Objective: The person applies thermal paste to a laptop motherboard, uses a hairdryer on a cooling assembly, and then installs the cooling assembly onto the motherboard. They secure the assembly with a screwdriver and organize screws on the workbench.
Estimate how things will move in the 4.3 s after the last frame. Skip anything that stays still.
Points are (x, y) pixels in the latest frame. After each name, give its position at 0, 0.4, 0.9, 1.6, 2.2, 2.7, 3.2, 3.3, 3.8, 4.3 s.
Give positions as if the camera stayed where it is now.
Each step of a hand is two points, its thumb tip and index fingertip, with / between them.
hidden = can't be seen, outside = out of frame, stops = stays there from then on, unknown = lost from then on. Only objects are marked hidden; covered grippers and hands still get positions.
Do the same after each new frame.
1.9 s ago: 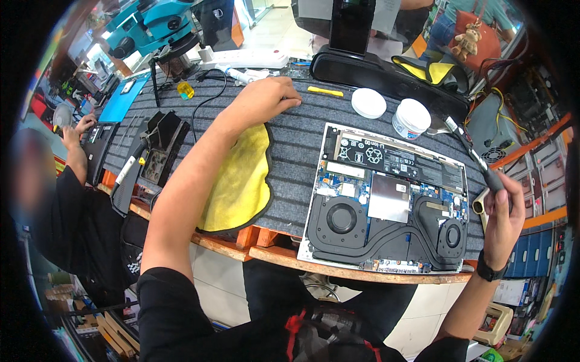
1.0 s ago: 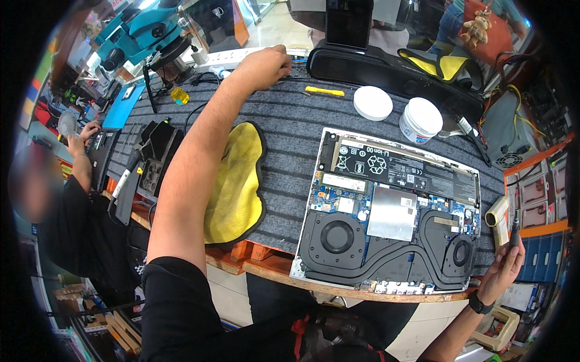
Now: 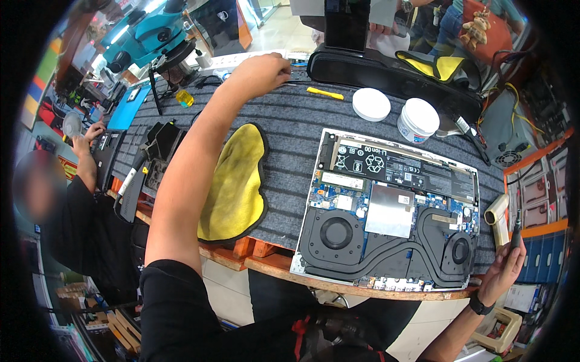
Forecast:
black-handled screwdriver: (517, 233) (519, 241) (449, 265) (442, 261) (417, 276) (406, 276) (393, 279) (403, 276) (406, 278) (399, 280)
long thin screwdriver bit: (519, 201) (524, 206) (410, 243) (385, 241) (376, 276) (373, 277) (365, 280) stops
left hand: (285, 79)/(281, 74) (273, 85)/(269, 81) (356, 193)/(364, 180) (376, 250)/(387, 233) (342, 146)/(344, 132) (344, 154)/(346, 138) (345, 157)/(347, 142) (343, 160)/(345, 145) (349, 172)/(353, 155) unknown
right hand: (518, 250)/(518, 235) (519, 257)/(519, 241) (445, 283)/(465, 265) (436, 278)/(455, 256) (434, 288)/(429, 269) (428, 290)/(423, 274) (414, 297)/(409, 282) (413, 294)/(408, 279) (412, 297)/(411, 281) (410, 298)/(413, 282)

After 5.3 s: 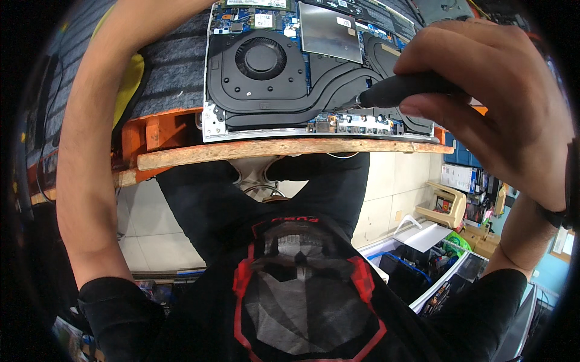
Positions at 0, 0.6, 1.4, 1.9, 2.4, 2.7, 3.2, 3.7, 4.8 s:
black-handled screwdriver: (399, 90) (430, 45) (426, 40) (425, 38) (424, 37) (416, 42) (417, 44) (425, 37) (421, 40)
long thin screwdriver bit: (333, 108) (382, 60) (377, 61) (377, 61) (376, 61) (376, 61) (377, 62) (380, 57) (377, 57)
right hand: (424, 110)/(430, 87) (439, 65)/(448, 50) (441, 48)/(456, 39) (428, 45)/(462, 49) (429, 40)/(465, 46) (430, 41)/(466, 48) (431, 45)/(466, 50) (427, 45)/(464, 52) (424, 24)/(463, 48)

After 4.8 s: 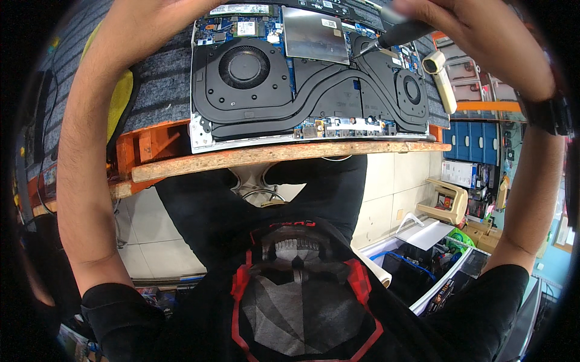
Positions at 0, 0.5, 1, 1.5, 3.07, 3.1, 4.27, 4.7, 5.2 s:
black-handled screwdriver: (401, 33) (403, 34) (399, 34) (396, 35) (436, 108) (436, 108) (432, 109) (436, 107) (432, 104)
long thin screwdriver bit: (358, 55) (358, 55) (357, 55) (356, 56) (387, 116) (387, 116) (387, 118) (384, 116) (381, 115)
right hand: (402, 16)/(447, 38) (420, 37)/(442, 38) (402, 31)/(449, 36) (403, 27)/(443, 31) (456, 119)/(446, 90) (456, 121)/(445, 91) (445, 110)/(450, 94) (434, 109)/(445, 95) (437, 112)/(441, 88)

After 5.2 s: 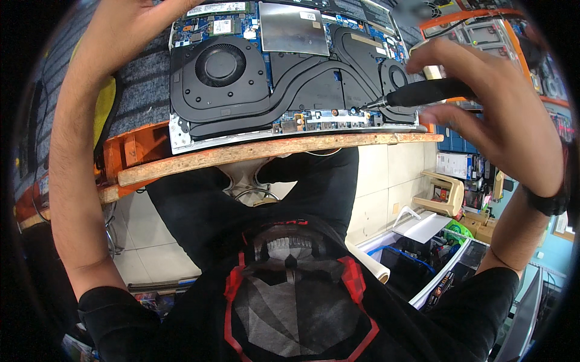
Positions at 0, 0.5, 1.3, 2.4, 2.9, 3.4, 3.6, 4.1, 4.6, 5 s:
black-handled screwdriver: (420, 93) (422, 100) (412, 99) (418, 38) (421, 42) (415, 39) (419, 38) (416, 38) (417, 39) (424, 37)
long thin screwdriver bit: (366, 107) (371, 109) (366, 108) (378, 53) stops
right hand: (425, 102)/(429, 77) (437, 106)/(438, 77) (442, 110)/(436, 81) (395, 4)/(413, 4) (428, 28)/(444, 35) (419, 28)/(437, 34) (434, 27)/(444, 28) (422, 36)/(439, 27) (425, 25)/(453, 36) (432, 42)/(437, 25)

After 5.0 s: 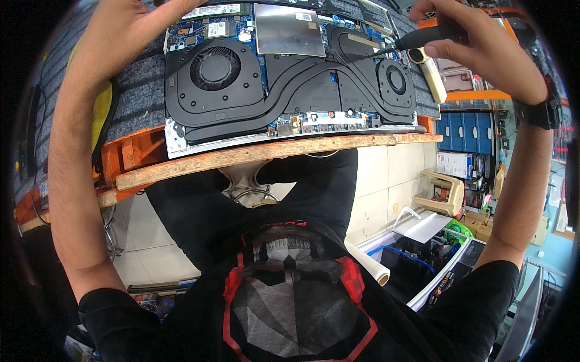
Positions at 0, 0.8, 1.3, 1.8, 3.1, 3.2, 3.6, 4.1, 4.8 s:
black-handled screwdriver: (420, 37) (474, 67) (455, 109) (445, 109) (446, 107) (452, 109) (450, 105) (455, 137) (464, 113)
long thin screwdriver bit: (377, 54) (412, 50) (413, 118) (408, 126) (418, 112) (421, 113) (418, 107) (396, 161) outside
left hand: outside outside (169, 7)/outside (157, 13)/(164, 3) (346, 291)/(374, 268) (353, 293)/(377, 284) (336, 298)/(373, 285) (403, 186)/(419, 148) outside
right hand: (427, 42)/(432, 25) (486, 78)/(485, 60) (473, 115)/(474, 102) (459, 114)/(463, 102) (456, 112)/(464, 102) (459, 115)/(468, 105) (456, 112)/(466, 104) (469, 156)/(479, 112) (473, 122)/(480, 114)

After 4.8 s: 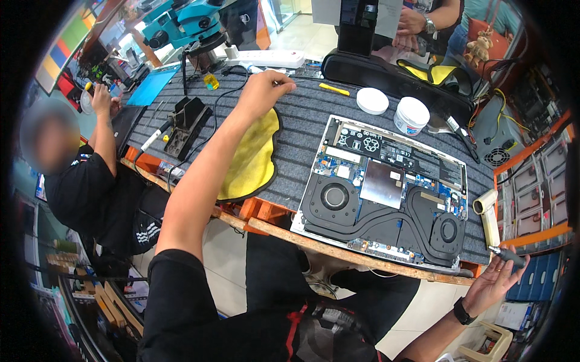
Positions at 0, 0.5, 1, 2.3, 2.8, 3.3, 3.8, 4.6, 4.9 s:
black-handled screwdriver: (508, 256) (504, 261) (510, 269) (473, 200) (459, 207) (491, 229) (494, 236) (508, 248) (503, 257)
small black magnetic screw pad: (308, 72) (308, 72) (308, 72) (308, 72) (308, 72) (308, 72) (308, 77) (310, 116) (307, 122)
long thin screwdriver bit: (283, 83) (305, 82) hidden hidden hidden (302, 76) stops
short screwdriver bit: hidden hidden hidden (414, 199) (402, 209) (453, 228) (458, 237) (483, 254) hidden
left hand: (293, 87)/(290, 84) (295, 84)/(295, 77) (291, 74)/(290, 71) (390, 209)/(405, 198) (389, 217)/(392, 205) (300, 65)/(307, 54) (296, 82)/(306, 67) (294, 121)/(305, 98) (292, 118)/(300, 103)
right hand: (512, 264)/(524, 256) (506, 268)/(517, 260) (512, 276)/(525, 268) (482, 211)/(511, 182) (462, 214)/(500, 184) (496, 232)/(523, 220) (500, 239)/(519, 227) (512, 253)/(523, 242) (509, 258)/(518, 248)

